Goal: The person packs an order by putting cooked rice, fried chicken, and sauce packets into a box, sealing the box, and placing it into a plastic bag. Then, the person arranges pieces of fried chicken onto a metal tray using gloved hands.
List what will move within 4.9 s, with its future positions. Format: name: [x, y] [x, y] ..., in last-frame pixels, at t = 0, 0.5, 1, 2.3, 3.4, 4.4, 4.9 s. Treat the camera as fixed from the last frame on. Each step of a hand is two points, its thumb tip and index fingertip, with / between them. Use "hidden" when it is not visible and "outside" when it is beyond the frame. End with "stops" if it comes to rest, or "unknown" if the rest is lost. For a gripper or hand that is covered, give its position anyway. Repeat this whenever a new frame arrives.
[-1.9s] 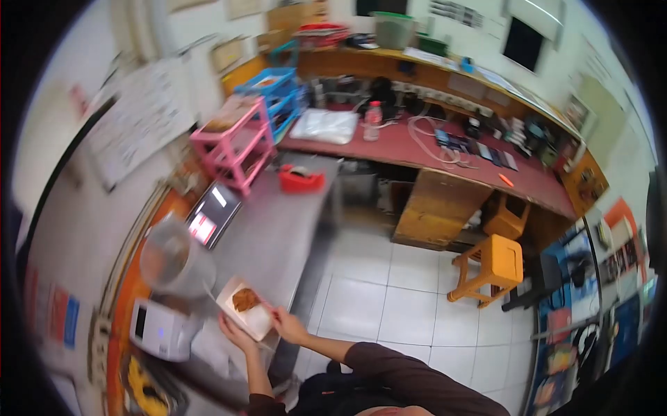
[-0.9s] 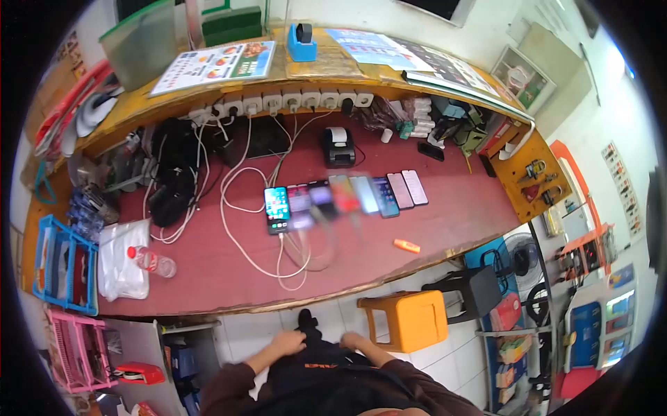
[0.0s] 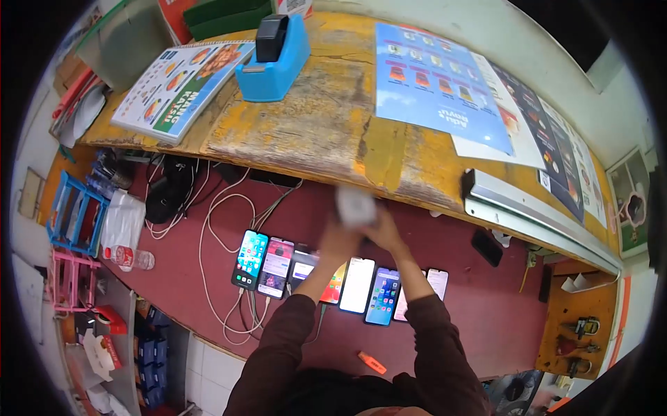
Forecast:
printed order receipt: [355, 206] [392, 277] [389, 360] outside [336, 330] [353, 358] [349, 350]
curled receipt copy: hidden [369, 234] [421, 305] [516, 248] [492, 232] stops
orange highlighter: [372, 362] [372, 362] [372, 362] [372, 362] [383, 364] [382, 355] [360, 367]
left hand: [353, 246]/[359, 218] [346, 241]/[355, 217] [420, 322]/[422, 320] [519, 284]/[538, 259] [339, 341]/[340, 331] [355, 378]/[356, 354] [354, 377]/[355, 352]
right hand: [362, 219]/[367, 203] [405, 290]/[407, 288] [405, 358]/[405, 348] [393, 411]/[390, 410] [374, 368]/[387, 361] [377, 358]/[384, 355] [357, 372]/[360, 367]

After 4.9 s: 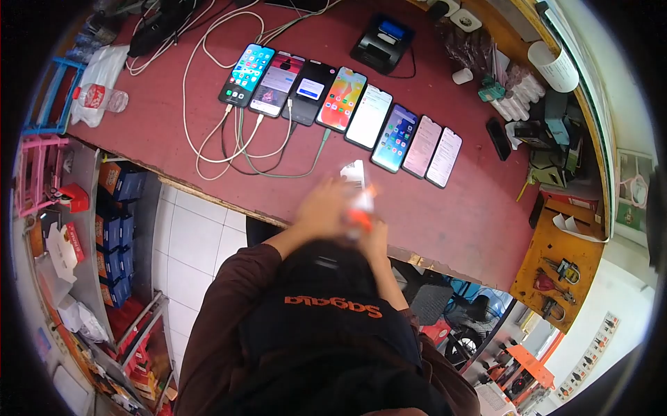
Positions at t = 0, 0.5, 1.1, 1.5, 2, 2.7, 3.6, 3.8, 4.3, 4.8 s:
printed order receipt: [354, 187] [356, 191] [358, 196] [359, 191] [357, 185] [357, 187] [227, 200] [223, 201] [77, 219] [77, 236]
orange highlighter: [360, 217] [369, 223] [378, 226] [388, 206] [356, 218] [379, 201] [352, 223] [352, 223] hidden hidden
right hand: [359, 220]/[362, 215] [364, 225]/[368, 221] [369, 228]/[374, 225] [386, 208]/[390, 203] [355, 220]/[358, 213] [378, 207]/[374, 196] [230, 195]/[238, 189] [217, 196]/[223, 192] [67, 207]/[65, 202] [47, 201]/[47, 199]

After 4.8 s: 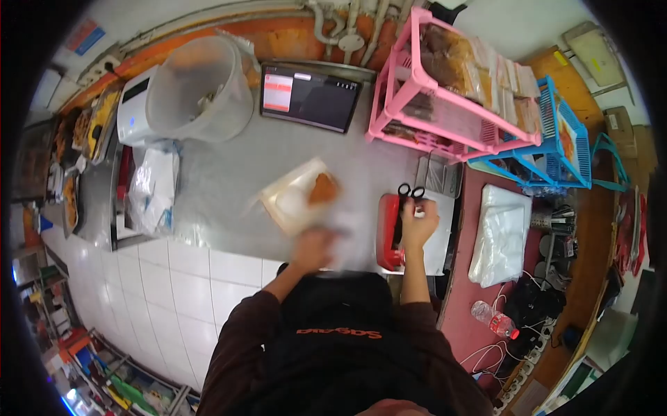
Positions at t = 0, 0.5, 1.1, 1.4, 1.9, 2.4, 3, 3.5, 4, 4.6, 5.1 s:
printed order receipt: [339, 250] [322, 222] stops
black pen: hidden hidden [413, 143] [419, 145] [427, 149] [435, 152] [444, 192] [386, 235] hidden hidden hidden
brown sauce packet: hidden hidden hidden hidden hidden hidden [396, 174] [339, 220] [294, 250] [256, 250] [253, 254]
brown sauce packet: hidden hidden hidden hidden hidden hidden [425, 162] [369, 200] [348, 219] [312, 250] [320, 269]
left hand: [334, 252]/[335, 232] [323, 231]/[325, 210] [318, 229]/[320, 208] [319, 230]/[321, 209] [321, 232]/[323, 208] [322, 230]/[322, 209] [318, 237]/[320, 214] [332, 196]/[330, 189] [332, 215]/[332, 214] [303, 218]/[303, 225] [300, 224]/[295, 235]
right hand: [415, 200]/[420, 204] [412, 147]/[417, 142] [418, 150]/[416, 141] [408, 144]/[406, 135] [438, 128]/[445, 120] [442, 156]/[441, 150] [444, 170]/[441, 175] [391, 210]/[388, 209] [343, 226]/[346, 203] [315, 231]/[317, 227] [298, 248]/[305, 240]

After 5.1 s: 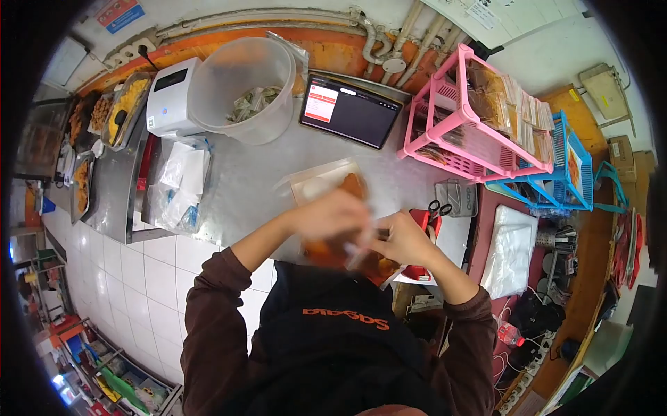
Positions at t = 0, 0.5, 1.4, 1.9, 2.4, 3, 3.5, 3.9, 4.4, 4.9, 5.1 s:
printed order receipt: [359, 227] [359, 227] [359, 227] [359, 227] [359, 227] [359, 227] [266, 214] [221, 237] [278, 306] [201, 259] [234, 209]
black pen: hidden [373, 234] [363, 182] [440, 198] [406, 220] [381, 226] [306, 171] [251, 84] [244, 76] [311, 167] [330, 202]
brown sauce packet: [325, 251] [320, 248] [275, 234] [301, 184] [304, 183] [305, 180] stops
brown sauce packet: [379, 267] [379, 270] [348, 188] [441, 186] hidden hidden hidden hidden hidden hidden hidden
small green sauce packet: hidden hidden hidden hidden hidden hidden hidden hidden hidden [332, 191] [312, 205]
left hand: [369, 225]/[359, 235] [356, 244]/[349, 238] [283, 218]/[273, 219] [289, 189]/[283, 192] [298, 196]/[294, 194] [303, 191]/[298, 180] [240, 230]/[238, 217] [229, 269]/[212, 256] [288, 304]/[283, 306] [220, 268]/[209, 260] [248, 234]/[239, 219]
right hand: [361, 247]/[366, 241] [362, 259]/[369, 240] [341, 179]/[342, 182] [448, 187]/[445, 186] [391, 221]/[392, 226] [366, 227]/[373, 222] [282, 172]/[284, 166] [249, 90]/[251, 84] [244, 84]/[247, 74] [301, 189]/[309, 177] [316, 211]/[323, 193]

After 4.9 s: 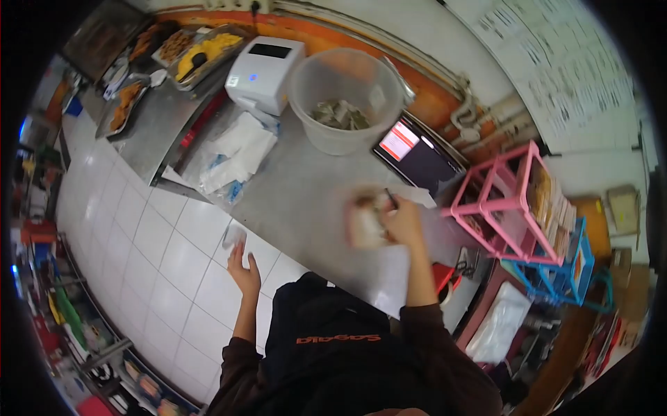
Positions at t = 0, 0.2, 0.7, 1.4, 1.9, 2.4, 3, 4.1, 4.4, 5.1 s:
printed order receipt: [233, 238] [301, 206] [396, 266] [403, 263] [403, 263] [403, 263] [403, 263] [410, 272] [422, 270] [399, 280]
black pen: [392, 200] [393, 235] [430, 298] [407, 295] [407, 296] [408, 297] [407, 301] hidden hidden hidden
small green sauce packet: [384, 224] [358, 230] [357, 228] [357, 228] [357, 228] [357, 228] [357, 228] [357, 228] [357, 228] hidden
left hand: [252, 255]/[244, 243] [312, 236]/[311, 220] [389, 283]/[398, 271] [388, 281]/[398, 264] [388, 281]/[398, 264] [387, 283]/[398, 264] [388, 283]/[399, 264] [392, 287]/[406, 273] [399, 279]/[420, 272] [354, 230]/[362, 211]
right hand: [376, 215]/[386, 207] [379, 238]/[388, 225] [437, 287]/[428, 284] [405, 284]/[406, 281] [405, 286]/[406, 284] [406, 289]/[408, 287] [404, 294]/[406, 292] [447, 274]/[464, 279] [439, 278]/[460, 279] [414, 234]/[419, 231]

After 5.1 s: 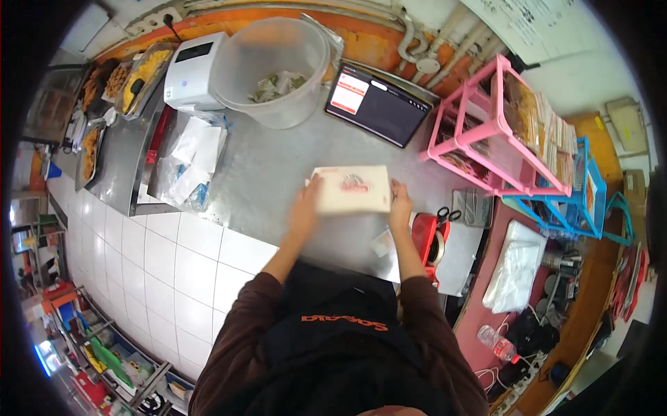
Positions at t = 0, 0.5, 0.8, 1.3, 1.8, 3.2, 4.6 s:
paper takeaway box with rice and chicken: [351, 190] [352, 198] [350, 203] [349, 217] [345, 224] hidden [262, 179]
left hand: [318, 201]/[320, 179] [321, 199]/[325, 185] [325, 187]/[330, 182] [329, 193]/[325, 186] [333, 239]/[350, 194] [190, 156]/[187, 161] [179, 115]/[182, 113]
right hand: [388, 189]/[393, 185] [384, 210]/[392, 196] [387, 201]/[386, 210] [372, 217]/[388, 210] [356, 247]/[359, 202] [186, 120]/[193, 115] [195, 106]/[193, 108]

